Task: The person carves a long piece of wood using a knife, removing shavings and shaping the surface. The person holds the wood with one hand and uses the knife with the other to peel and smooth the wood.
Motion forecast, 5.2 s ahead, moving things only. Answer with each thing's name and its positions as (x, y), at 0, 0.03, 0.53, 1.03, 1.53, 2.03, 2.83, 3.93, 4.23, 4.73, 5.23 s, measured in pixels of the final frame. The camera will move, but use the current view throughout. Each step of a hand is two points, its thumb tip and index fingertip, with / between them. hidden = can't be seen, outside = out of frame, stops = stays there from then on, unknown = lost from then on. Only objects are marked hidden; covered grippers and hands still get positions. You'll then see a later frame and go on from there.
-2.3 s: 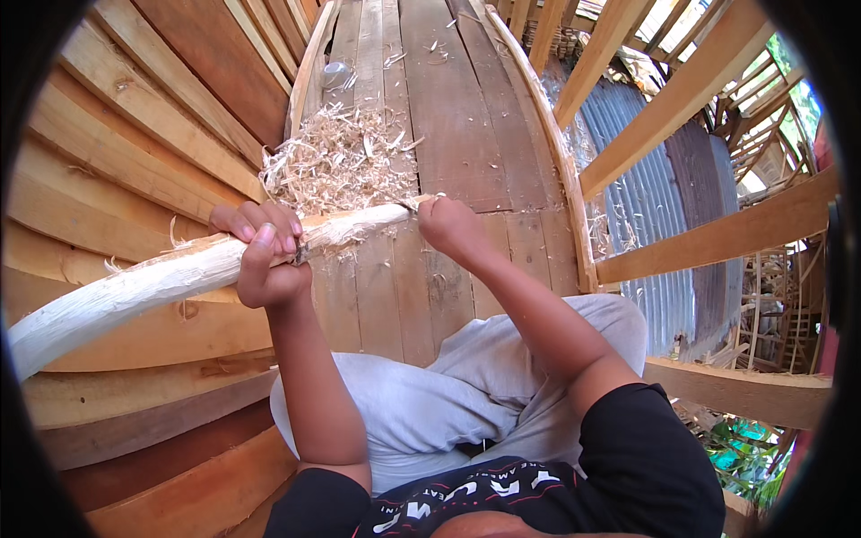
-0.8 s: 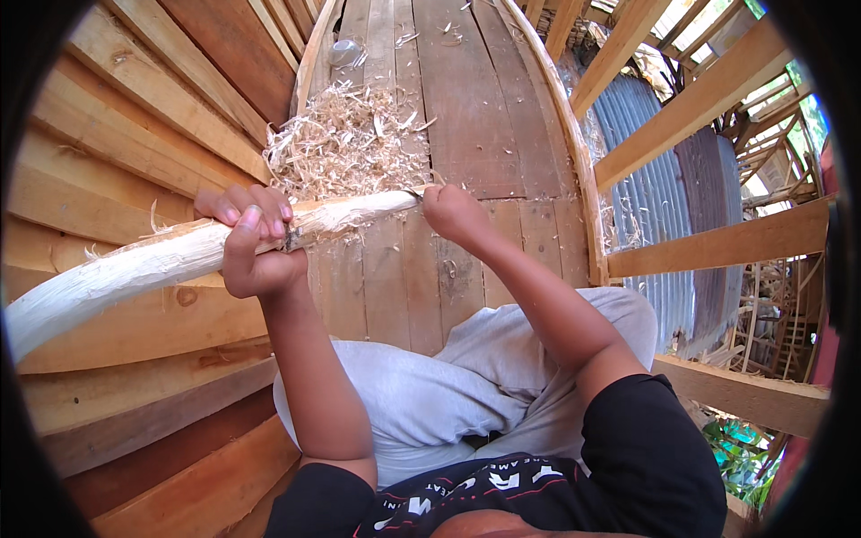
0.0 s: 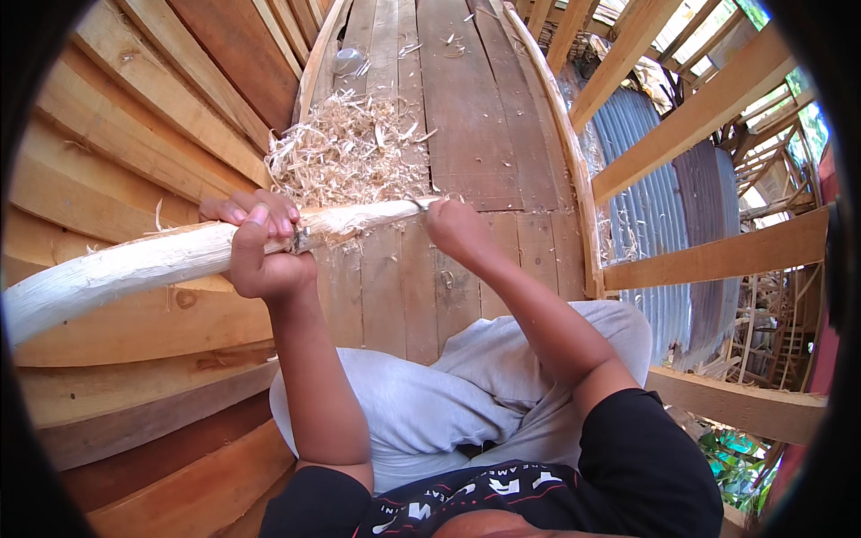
long peeled wooden stick: (209, 249) (209, 249) (207, 245) (204, 248) (204, 250) (205, 247) (206, 241) (189, 265) (189, 266) (204, 259) (206, 251)
carving knife: (418, 204) (406, 208) (414, 202) (405, 199) (381, 209) (448, 195) (412, 185) (453, 155) (466, 183) (447, 185) (513, 163)
left hand: (254, 215)/(236, 217) (254, 214)/(235, 217) (241, 206)/(232, 220) (239, 211)/(230, 223) (239, 212)/(231, 223) (246, 208)/(231, 218) (251, 205)/(232, 216) (234, 228)/(214, 232) (231, 223)/(211, 231) (249, 214)/(229, 224) (264, 211)/(241, 217)
right hand: (435, 202)/(441, 223) (431, 203)/(436, 224) (429, 198)/(432, 223) (429, 203)/(435, 229) (419, 205)/(429, 231) (457, 177)/(468, 202) (421, 195)/(441, 232) (471, 160)/(467, 182) (477, 183)/(486, 210) (456, 186)/(472, 217) (520, 166)/(504, 185)

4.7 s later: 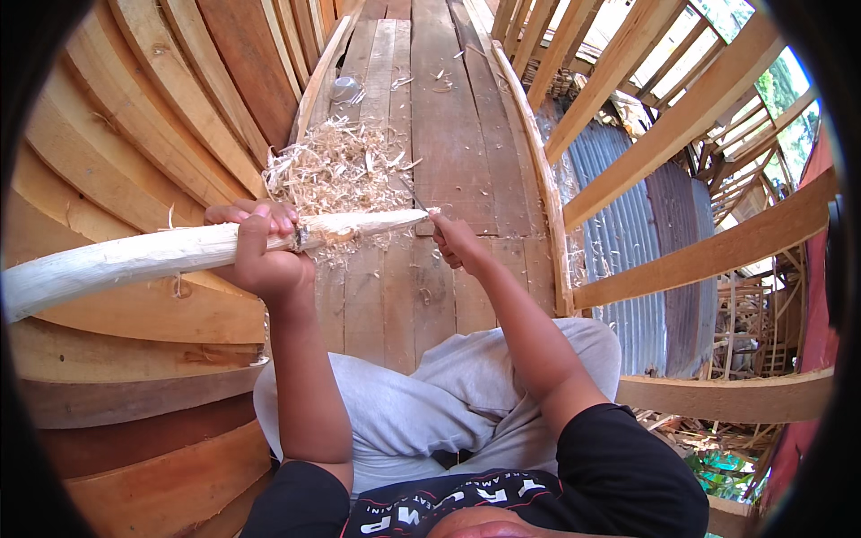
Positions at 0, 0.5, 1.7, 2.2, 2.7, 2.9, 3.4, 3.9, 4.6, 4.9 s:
long peeled wooden stick: (215, 246) (219, 239) (167, 250) (166, 250) (164, 250) (163, 250) (142, 276) (120, 303) (123, 298) (123, 294)
carving knife: (425, 210) (487, 191) (469, 256) (459, 297) (468, 218) (495, 226) (430, 254) (410, 234) (379, 237) (470, 196)
left hand: (260, 212)/(242, 219) (274, 210)/(254, 213) (223, 240)/(204, 232) unknown
right hand: (433, 211)/(448, 240) (493, 194)/(477, 211) (489, 260)/(488, 249) (483, 280)/(476, 271) (479, 230)/(484, 222) (483, 233)/(490, 236) (427, 259)/(430, 253) (403, 247)/(407, 238) (400, 245)/(396, 234) (466, 205)/(472, 204)

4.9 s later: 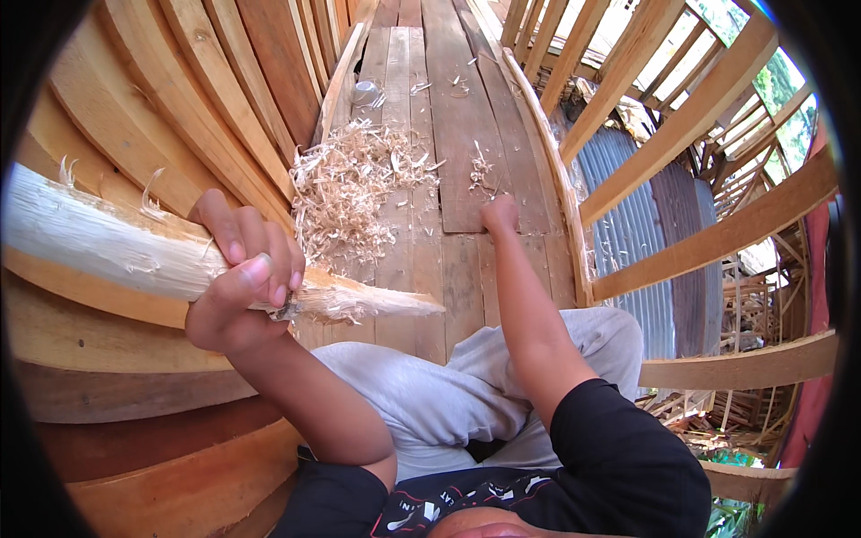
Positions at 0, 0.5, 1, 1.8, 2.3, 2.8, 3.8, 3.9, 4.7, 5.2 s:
long peeled wooden stick: (180, 262) (183, 259) (186, 261) (203, 237) (288, 218) (323, 185) (302, 206) (305, 206) (307, 205) (322, 210)
carving knife: (490, 196) (485, 191) (494, 182) (446, 165) (482, 223) (448, 209) (424, 212) (435, 211) (432, 212) (417, 216)
left hand: (252, 261)/(227, 247) (252, 259)/(227, 245) (252, 259)/(227, 245) (275, 234)/(251, 226) (386, 202)/(363, 198) (393, 176)/(374, 131) (358, 190)/(339, 183) (361, 190)/(342, 184) (359, 192)/(339, 184) (373, 193)/(351, 185)
right hand: (486, 205)/(491, 204) (461, 214)/(465, 209) (463, 199)/(467, 195) (461, 174)/(460, 172) (488, 232)/(488, 228) (456, 228)/(460, 228) (450, 211)/(448, 235) (460, 210)/(457, 233) stops

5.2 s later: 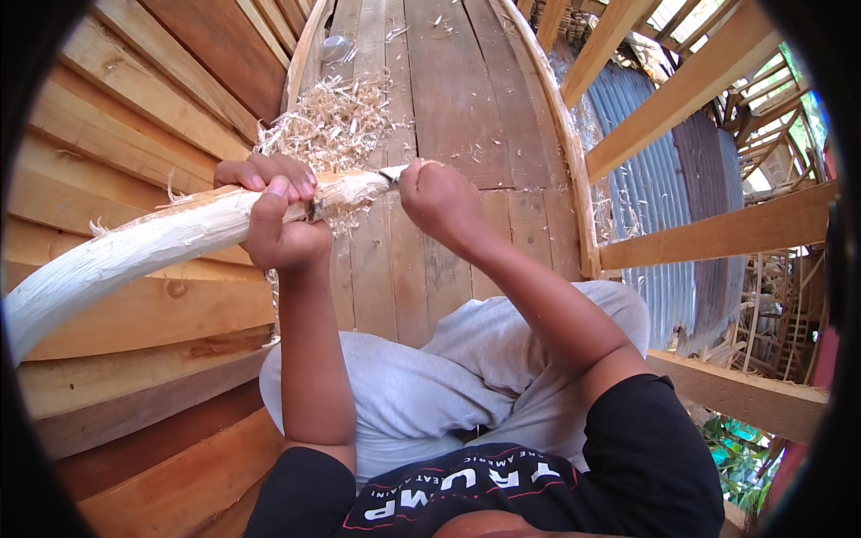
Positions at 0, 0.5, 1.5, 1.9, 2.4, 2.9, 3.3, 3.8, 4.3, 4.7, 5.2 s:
long peeled wooden stick: (222, 221) (233, 213) (210, 220) (221, 220) (204, 215) (197, 222) (200, 225) (212, 216) (222, 219) (208, 223) (208, 223)
carving knife: (387, 178) (429, 160) (385, 175) (401, 172) (405, 169) (373, 178) (364, 181) (414, 165) (426, 169) (403, 173) (408, 170)
left hand: (277, 186)/(254, 181) (282, 183)/(257, 177) (261, 187)/(241, 182) (275, 186)/(252, 180) (252, 183)/(236, 182) (248, 189)/(230, 187) (253, 188)/(232, 187) (265, 185)/(243, 183) (280, 182)/(256, 180) (258, 188)/(238, 185) (263, 186)/(241, 183)
right hand: (431, 167)/(433, 188) (446, 161)/(448, 186) (428, 165)/(434, 188) (425, 163)/(430, 188) (429, 161)/(434, 186) (411, 169)/(420, 198) (412, 169)/(422, 197) (433, 161)/(439, 187) (444, 161)/(450, 185) (431, 164)/(437, 188) (435, 167)/(438, 183)

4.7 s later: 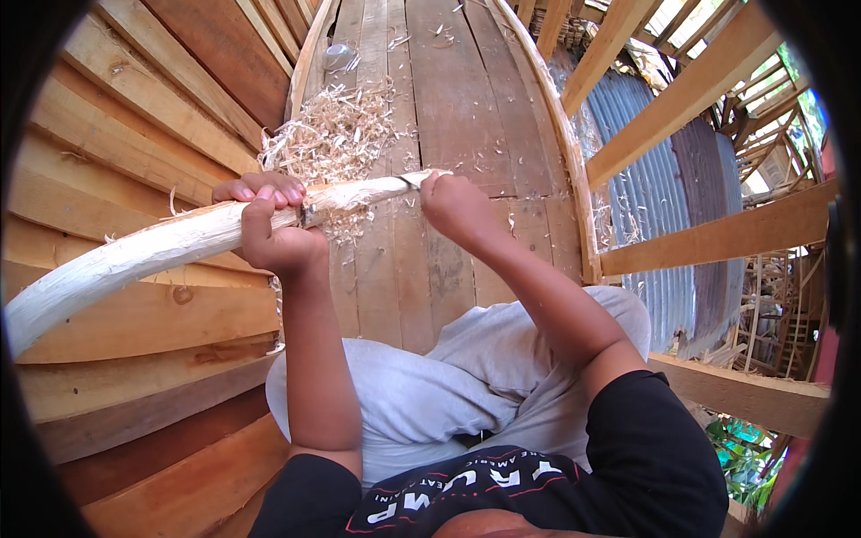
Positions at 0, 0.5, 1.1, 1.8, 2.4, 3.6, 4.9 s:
carving knife: (408, 183) (413, 180) (395, 184) (401, 179) (373, 189) (390, 187) (430, 177)
left hand: (268, 196)/(247, 193) (273, 194)/(250, 190) (251, 194)/(243, 201) (246, 194)/(240, 200) (245, 198)/(234, 203) (245, 203)/(234, 206) (249, 205)/(237, 207)
right hand: (436, 174)/(442, 198) (439, 177)/(442, 193) (429, 173)/(437, 201) (436, 172)/(444, 199) (422, 176)/(432, 206) (425, 176)/(440, 206) (454, 172)/(461, 191)

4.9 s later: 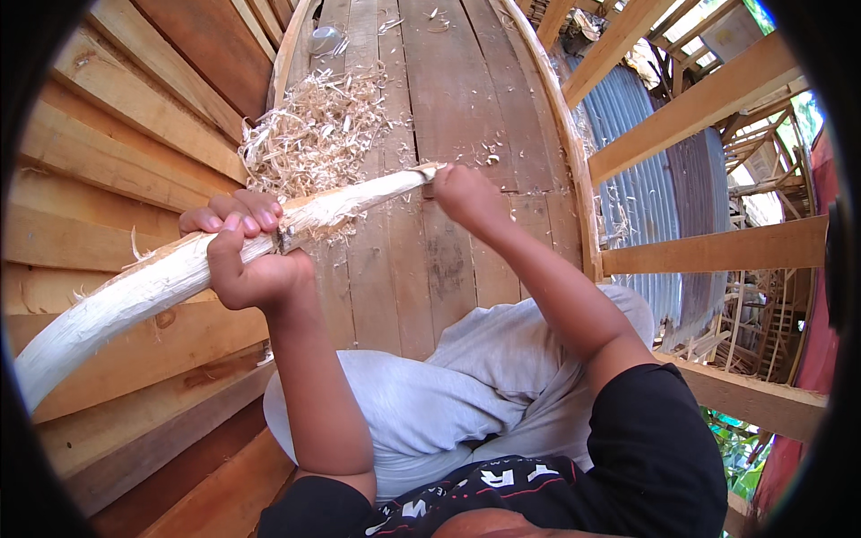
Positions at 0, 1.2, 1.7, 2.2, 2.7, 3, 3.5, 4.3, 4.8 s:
long peeled wooden stick: (190, 265) (212, 263) (191, 254) (186, 260) (182, 269) (190, 254) (184, 262) (187, 260) (192, 256)
carving knife: (424, 174) (450, 175) (441, 169) (452, 171) (412, 176) (445, 168) (396, 173) (437, 167) (441, 169)
left hand: (232, 224)/(217, 226) (276, 224)/(244, 214) (233, 212)/(215, 214) (228, 214)/(216, 220) (229, 218)/(213, 222) (230, 215)/(215, 219) (229, 214)/(215, 223) (230, 210)/(211, 217) (229, 212)/(222, 220)
right hand: (451, 169)/(457, 187) (469, 173)/(473, 186) (451, 164)/(456, 192) (461, 162)/(466, 185) (442, 170)/(447, 195) (452, 167)/(456, 193) (430, 169)/(434, 194) (458, 156)/(464, 179) (448, 164)/(453, 189)

